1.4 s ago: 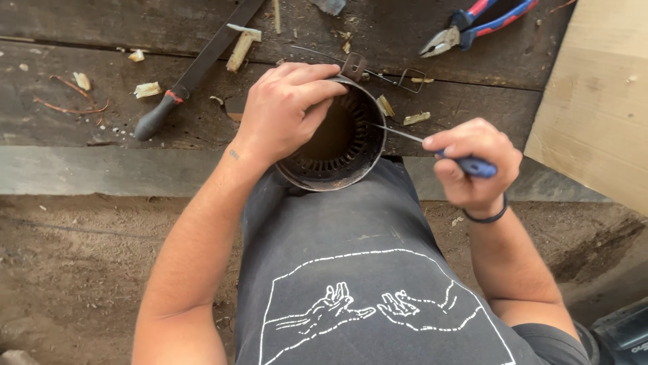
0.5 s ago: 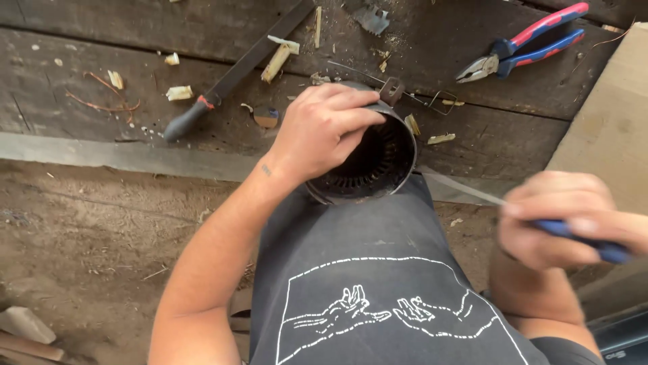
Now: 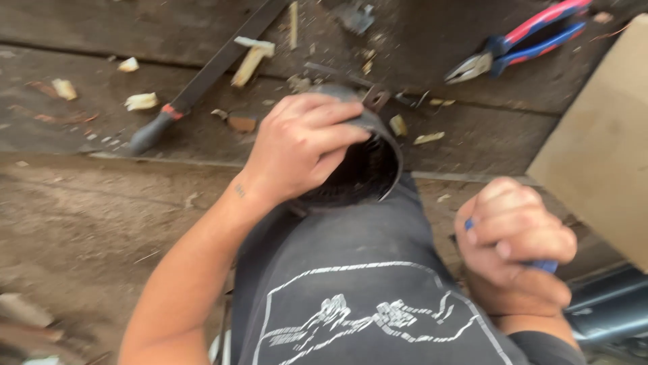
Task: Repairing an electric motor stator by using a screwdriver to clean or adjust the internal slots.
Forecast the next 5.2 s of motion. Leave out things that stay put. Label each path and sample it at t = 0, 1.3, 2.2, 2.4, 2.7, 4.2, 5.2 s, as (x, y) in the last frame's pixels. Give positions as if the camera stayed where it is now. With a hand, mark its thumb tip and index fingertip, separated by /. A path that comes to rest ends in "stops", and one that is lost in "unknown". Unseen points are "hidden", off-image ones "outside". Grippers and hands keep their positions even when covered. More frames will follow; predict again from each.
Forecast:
blue-handled screwdriver: (496, 239) (454, 224) (430, 234) (402, 251) (397, 225) (370, 245) (449, 245)
cylindrical metal motor stator: (344, 150) (339, 187) (338, 187) (335, 186) (334, 185) (333, 190) (342, 184)
left hand: (346, 137)/(362, 137) (324, 145)/(345, 146) (328, 143)/(340, 145) (326, 144)/(340, 146) (325, 144)/(339, 145) (327, 145)/(339, 147) (330, 140)/(341, 141)
right hand: (563, 301)/(510, 247) (472, 226)/(467, 229) (423, 264)/(422, 221) (386, 286)/(401, 246) (370, 243)/(385, 213) (356, 294)/(372, 264) (508, 303)/(470, 280)

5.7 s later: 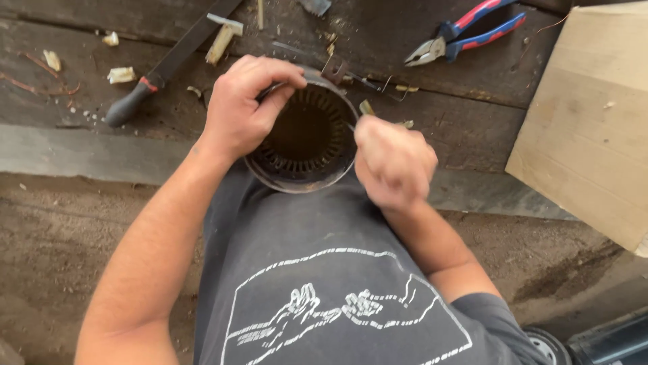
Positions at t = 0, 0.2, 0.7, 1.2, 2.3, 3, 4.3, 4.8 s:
blue-handled screwdriver: (370, 142) (360, 125) (332, 132) (339, 164) (343, 144) (350, 148) (324, 133) (304, 139)
cylindrical metal motor stator: (302, 133) (295, 127) (292, 125) (293, 144) (296, 143) (309, 129) (292, 141) (297, 141)
left hand: (292, 89)/(302, 90) (293, 88)/(301, 87) (288, 91)/(298, 88) (288, 91)/(299, 90) (304, 132)/(306, 130) (321, 129)/(321, 138) (270, 94)/(291, 96) (269, 107)/(299, 102)
right hand: (408, 172)/(391, 186) (399, 154)/(378, 172) (339, 146)/(356, 169) (398, 183)/(382, 198) (379, 157)/(357, 175) (410, 159)/(372, 174) (411, 138)/(373, 138) (346, 147)/(334, 152)

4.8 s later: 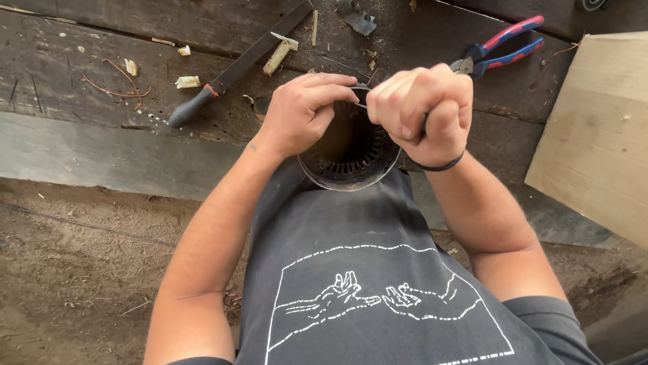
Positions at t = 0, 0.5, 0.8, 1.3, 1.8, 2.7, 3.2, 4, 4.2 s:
blue-handled screwdriver: (395, 114) (350, 88) (360, 93) (366, 100) (355, 106) (342, 97) (344, 105) (364, 97) (366, 99)
left hand: (324, 105)/(353, 101) (334, 103)/(348, 103) (348, 104)/(357, 98) (347, 99)/(355, 97) (340, 100)/(352, 98) (326, 103)/(343, 94) (330, 104)/(345, 86) (343, 106)/(351, 98) (343, 105)/(350, 98)
right hand: (447, 111)/(410, 131) (383, 69)/(346, 77) (388, 76)/(366, 77) (412, 93)/(376, 102) (377, 101)/(356, 118) (349, 85)/(349, 114) (342, 104)/(340, 120) (370, 91)/(353, 91) (372, 92)/(353, 94)

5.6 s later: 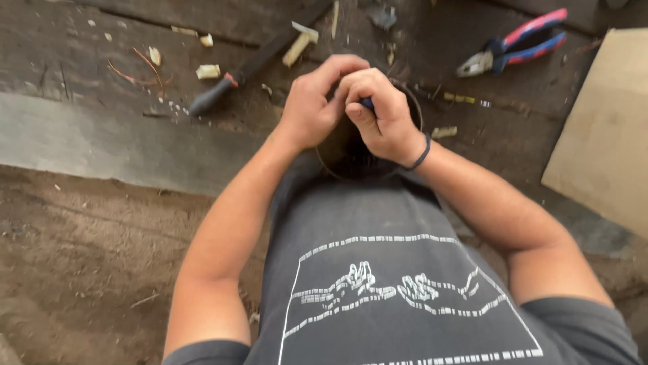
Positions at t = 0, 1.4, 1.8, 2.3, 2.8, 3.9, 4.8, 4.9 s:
blue-handled screwdriver: (364, 102) (411, 96) (406, 92) (400, 94) (385, 101) (361, 90) (379, 101) (386, 109)
left hand: (349, 97)/(363, 75) (344, 103)/(373, 97) (355, 103)/(371, 100) (359, 101)/(370, 103) (355, 101)/(366, 103) (362, 104)/(356, 106) (350, 102)/(373, 91) (349, 102)/(374, 94)
right hand: (353, 113)/(352, 111) (379, 97)/(402, 83) (372, 93)/(401, 77) (379, 98)/(385, 83) (362, 112)/(366, 95) (336, 102)/(347, 84) (357, 120)/(360, 94) (372, 123)/(373, 100)

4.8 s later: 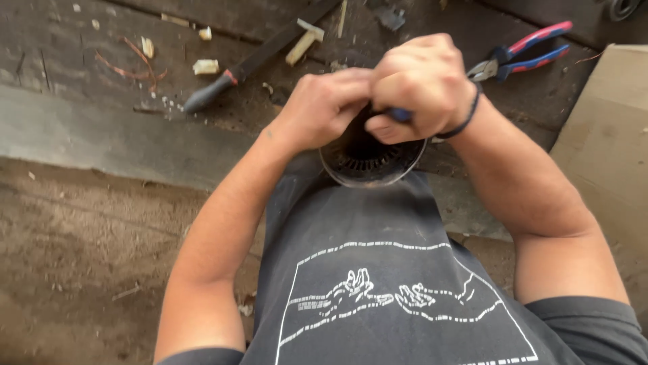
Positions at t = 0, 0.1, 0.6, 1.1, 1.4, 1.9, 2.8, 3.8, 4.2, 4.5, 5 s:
blue-handled screwdriver: (393, 112) (401, 122) (397, 113) (475, 131) (483, 137) (456, 120) (410, 134) (374, 155) (419, 167) (443, 147) (423, 138)
left hand: (356, 105)/(380, 94) (355, 105)/(382, 98) (352, 103)/(377, 100) (353, 123)/(367, 101) (352, 119)/(363, 100) (347, 120)/(360, 108) (350, 125)/(348, 126) (331, 123)/(343, 99) (332, 116)/(337, 117) (348, 117)/(354, 105) (344, 103)/(371, 98)
right hand: (370, 131)/(372, 103) (387, 137)/(387, 110) (382, 131)/(381, 100) (521, 130)/(507, 124) (531, 152)/(526, 124) (470, 152)/(492, 126) (392, 152)/(403, 132) (362, 142)/(372, 136) (413, 193)/(421, 178) (443, 171)/(447, 159) (418, 165)/(416, 144)

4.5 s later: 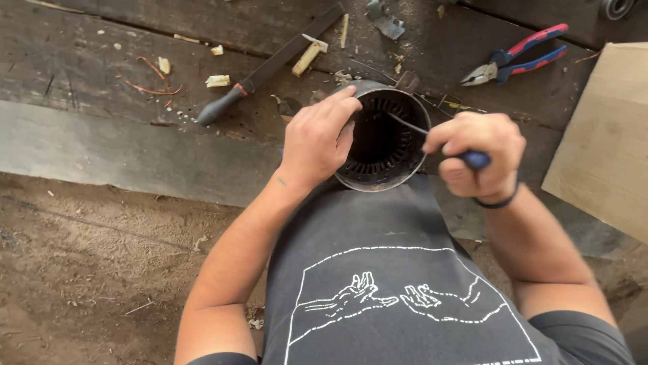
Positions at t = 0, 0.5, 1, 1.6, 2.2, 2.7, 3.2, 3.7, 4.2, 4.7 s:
blue-handled screwdriver: (443, 142) (423, 134) (424, 124) (432, 118) (430, 122) (429, 118) (419, 116) (415, 113) (444, 105) (481, 126)
left hand: (353, 120)/(358, 107) (348, 106)/(374, 100) (349, 106)/(372, 102) (349, 108)/(374, 100) (348, 107)/(373, 101) (350, 107)/(373, 100) (351, 106)/(374, 98) (351, 105)/(374, 98) (365, 107)/(365, 106) (364, 93)/(370, 94)
right hand: (444, 165)/(448, 154) (420, 160)/(418, 141) (431, 148)/(425, 129) (442, 141)/(436, 123) (442, 146)/(434, 128) (444, 148)/(432, 127) (430, 135)/(425, 123) (423, 128)/(418, 119) (479, 116)/(473, 100) (524, 134)/(507, 121)

